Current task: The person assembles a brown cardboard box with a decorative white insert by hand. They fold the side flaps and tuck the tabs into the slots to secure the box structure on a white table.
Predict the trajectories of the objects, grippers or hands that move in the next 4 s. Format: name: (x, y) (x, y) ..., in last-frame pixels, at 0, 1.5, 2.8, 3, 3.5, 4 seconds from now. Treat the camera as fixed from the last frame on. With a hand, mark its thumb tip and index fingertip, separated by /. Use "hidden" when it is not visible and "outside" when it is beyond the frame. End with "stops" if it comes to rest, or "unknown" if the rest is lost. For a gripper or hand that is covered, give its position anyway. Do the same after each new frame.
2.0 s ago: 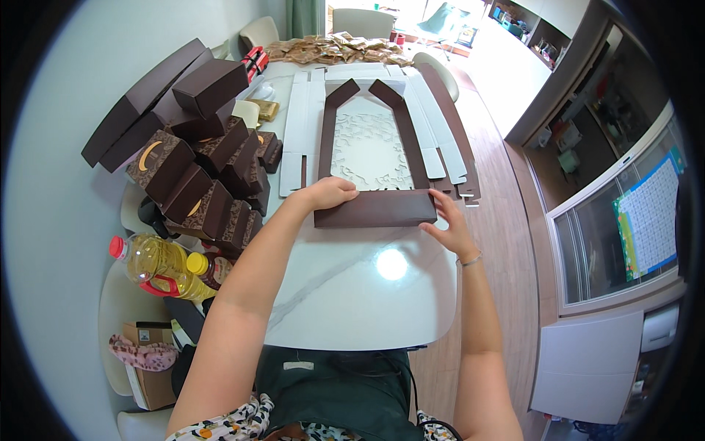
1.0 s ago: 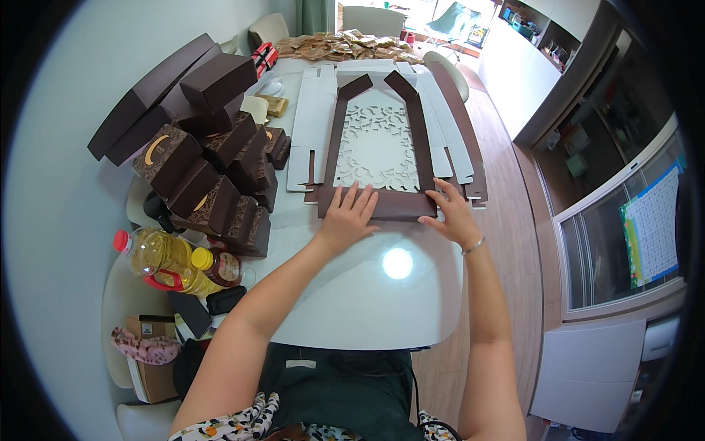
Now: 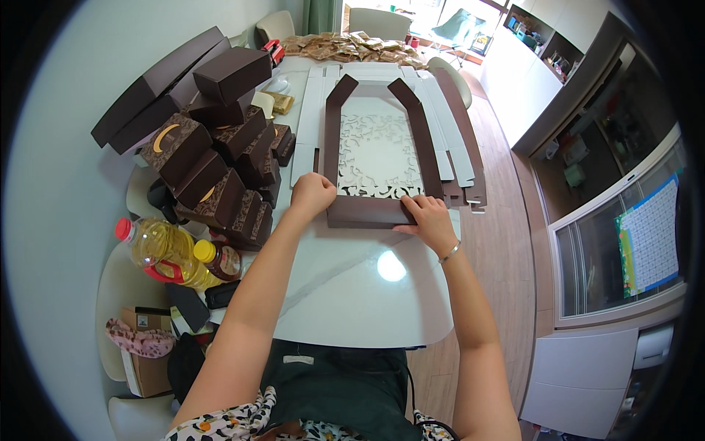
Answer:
brown cardboard box with white cut-out panel: (378, 152) (378, 179) (372, 179) stops
left hand: (327, 191)/(330, 190) (365, 268)/(362, 234) (372, 260)/(360, 234) (371, 264)/(359, 243) (368, 268)/(357, 242) (381, 283)/(372, 249)
right hand: (395, 227)/(405, 200) (402, 265)/(405, 239) (380, 270)/(387, 230) (385, 269)/(386, 243) (378, 242)/(399, 246) (384, 243)/(392, 254)

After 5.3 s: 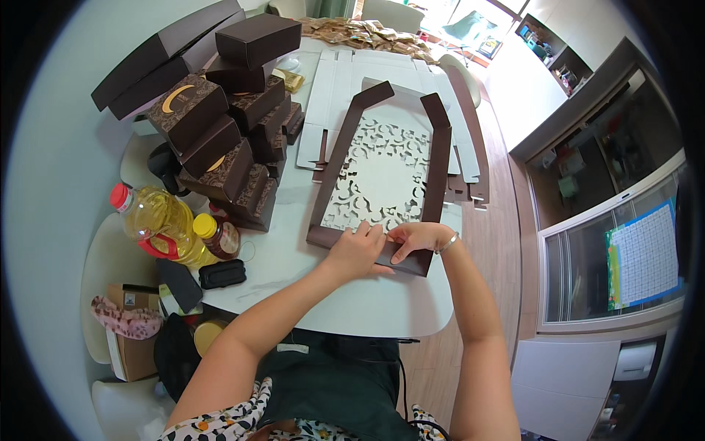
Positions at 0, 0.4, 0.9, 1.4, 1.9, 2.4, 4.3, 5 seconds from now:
left hand: (385, 271)/(376, 240) (385, 270)/(378, 236) (380, 273)/(369, 255) (380, 273)/(368, 257) (375, 271)/(368, 261) (341, 264)/(334, 257) (345, 270)/(349, 245) (345, 274)/(348, 244)
right hand: (392, 263)/(392, 254) (391, 258)/(384, 252) (395, 253)/(397, 250) (408, 272)/(405, 269) (396, 276)/(398, 272) (392, 274)/(391, 271) (356, 258)/(347, 251) (350, 256)/(347, 255)

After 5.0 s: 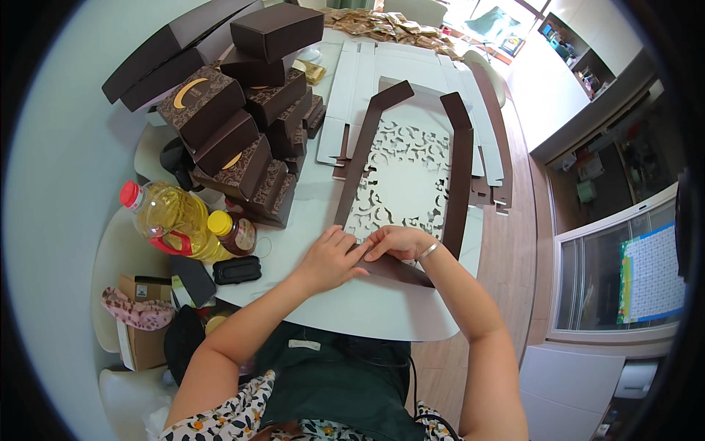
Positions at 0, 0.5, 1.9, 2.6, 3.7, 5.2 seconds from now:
brown cardboard box with white cut-out panel: (405, 181) (407, 187) (405, 189) (405, 192) stops
left hand: (361, 274)/(365, 245) (360, 275)/(365, 245) (353, 288)/(361, 276) (343, 292)/(351, 290) (341, 297)/(353, 294) (370, 275)/(370, 267)
right hand: (367, 256)/(364, 255) (377, 234)/(379, 245) (367, 263)/(365, 272) (362, 283)/(364, 277) (383, 284)/(383, 277) (386, 286)/(383, 286)

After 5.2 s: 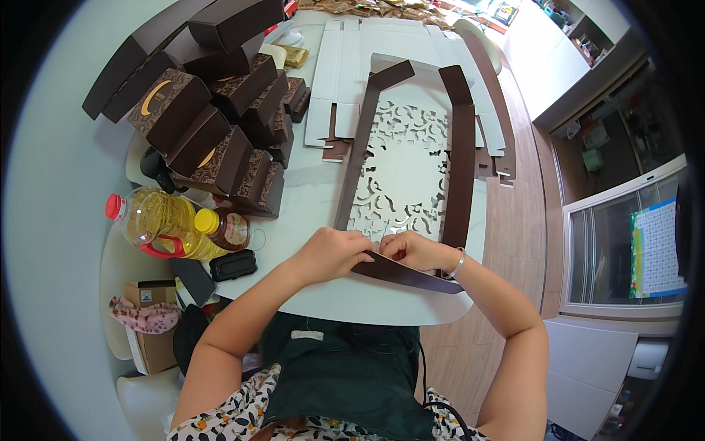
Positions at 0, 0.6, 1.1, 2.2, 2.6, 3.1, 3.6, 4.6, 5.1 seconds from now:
brown cardboard box with white cut-out panel: (405, 172) (406, 172) (405, 173) (413, 191) (410, 199) (414, 193) (413, 197) stops
left hand: (368, 260)/(368, 252) (372, 247)/(371, 237) (371, 248)/(371, 238) (351, 300)/(356, 306) (348, 308)/(354, 311) (349, 300)/(352, 299) (360, 299)/(362, 300) (356, 293)/(366, 286) (359, 288)/(364, 277)
right hand: (388, 269)/(384, 270) (387, 237)/(391, 260) (385, 258)/(392, 262) (365, 306)/(369, 288) (367, 308)/(363, 292) (367, 301)/(366, 298) (374, 298)/(369, 297) (374, 271)/(375, 283) (370, 277)/(381, 278)

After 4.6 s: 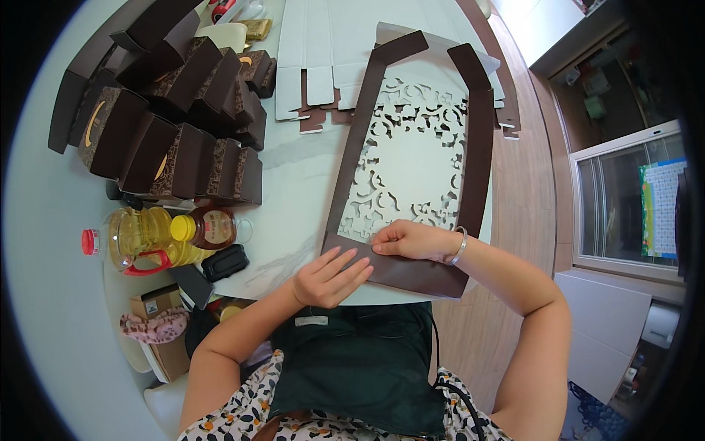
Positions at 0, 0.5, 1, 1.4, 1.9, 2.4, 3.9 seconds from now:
brown cardboard box with white cut-out panel: (414, 160) (415, 163) (411, 161) (411, 165) (404, 161) (406, 168) (411, 181)
left hand: (356, 276)/(366, 267) (359, 269)/(363, 256) (356, 269)/(358, 263) (354, 276)/(361, 263) (356, 266)/(364, 247) (364, 277)/(365, 252) (354, 275)/(368, 262)
right hand: (374, 249)/(376, 261) (370, 254)/(383, 253) (383, 285)/(382, 266) (381, 291)/(375, 260) (424, 304)/(408, 260) (380, 288)/(372, 271) (387, 288)/(377, 288)

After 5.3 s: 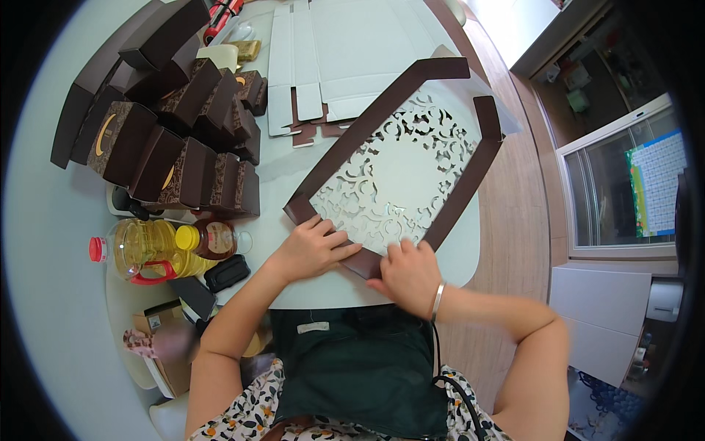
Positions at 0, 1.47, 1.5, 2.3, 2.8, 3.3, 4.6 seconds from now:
brown cardboard box with white cut-out panel: (404, 171) (408, 155) (407, 154) (395, 150) (395, 157) (390, 156) (381, 154)
left hand: (340, 261)/(357, 247) (333, 241)/(333, 239) (333, 243)/(333, 242) (328, 239)/(330, 238) (322, 232)/(320, 234) (316, 238)/(318, 237) (401, 281)/(396, 269)
right hand: (373, 287)/(387, 256) (409, 272)/(402, 266) (410, 271)/(403, 264) (418, 259)/(416, 255) (350, 254)/(353, 246) (417, 262)/(418, 261) (404, 243)/(400, 243)

